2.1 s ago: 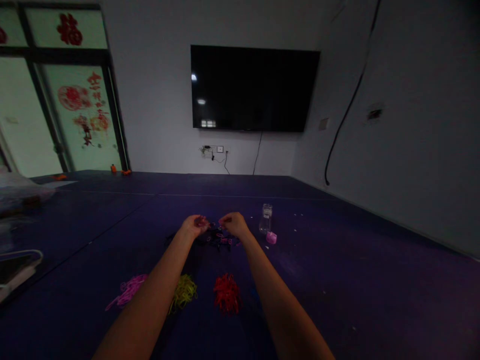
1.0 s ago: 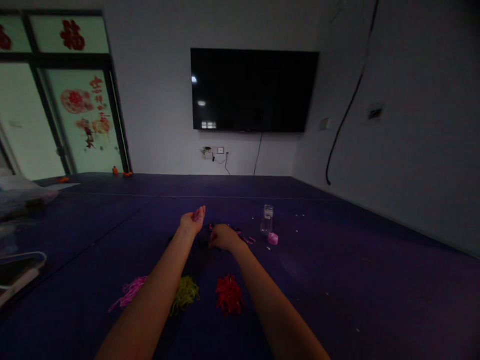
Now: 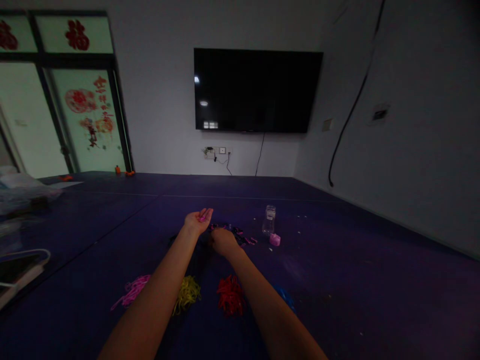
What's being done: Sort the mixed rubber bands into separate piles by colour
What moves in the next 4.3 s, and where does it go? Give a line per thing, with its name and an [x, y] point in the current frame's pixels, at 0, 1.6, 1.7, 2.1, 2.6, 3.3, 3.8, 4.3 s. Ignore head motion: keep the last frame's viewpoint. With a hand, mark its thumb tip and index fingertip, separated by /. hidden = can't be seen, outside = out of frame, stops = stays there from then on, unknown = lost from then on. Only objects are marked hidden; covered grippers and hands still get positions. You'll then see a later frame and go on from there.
left hand: [200, 216]/[203, 208] [221, 220]/[220, 221] [224, 230]/[223, 232] [217, 241]/[218, 240] [219, 243]/[220, 241] [221, 238]/[221, 239] [215, 237]/[216, 239] [212, 238]/[212, 236]
right hand: [212, 244]/[210, 243] [230, 236]/[227, 235] [231, 237]/[228, 237] [227, 242]/[230, 235] [236, 239]/[232, 237] [230, 239]/[227, 237] [234, 236]/[229, 237] [227, 241]/[224, 239]

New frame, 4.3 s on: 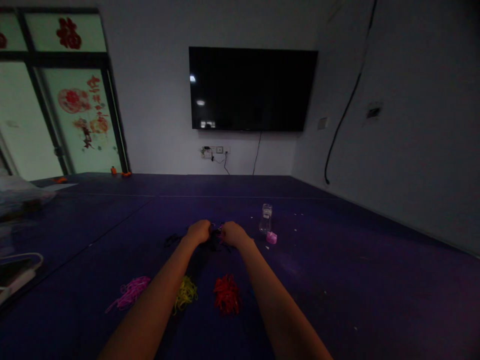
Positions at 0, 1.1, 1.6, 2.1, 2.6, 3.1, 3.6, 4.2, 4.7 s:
left hand: [209, 237]/[210, 236] [214, 226]/[212, 236] [216, 222]/[217, 227] [214, 220]/[217, 218] [207, 238]/[208, 234] [208, 237]/[210, 235] [203, 234]/[204, 235] [210, 235]/[211, 237] [206, 235]/[209, 238]
right hand: [225, 240]/[222, 239] [230, 235]/[227, 239] [225, 227]/[220, 231] [219, 219]/[213, 219] [222, 238]/[218, 238] [222, 238]/[220, 237] stops

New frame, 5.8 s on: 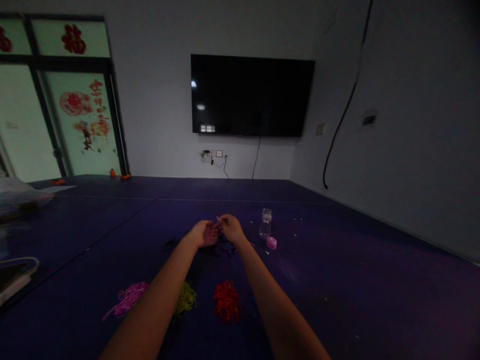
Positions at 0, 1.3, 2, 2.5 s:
right hand: [220, 222]/[216, 223] [243, 202]/[239, 202] [250, 215]/[246, 216] unknown

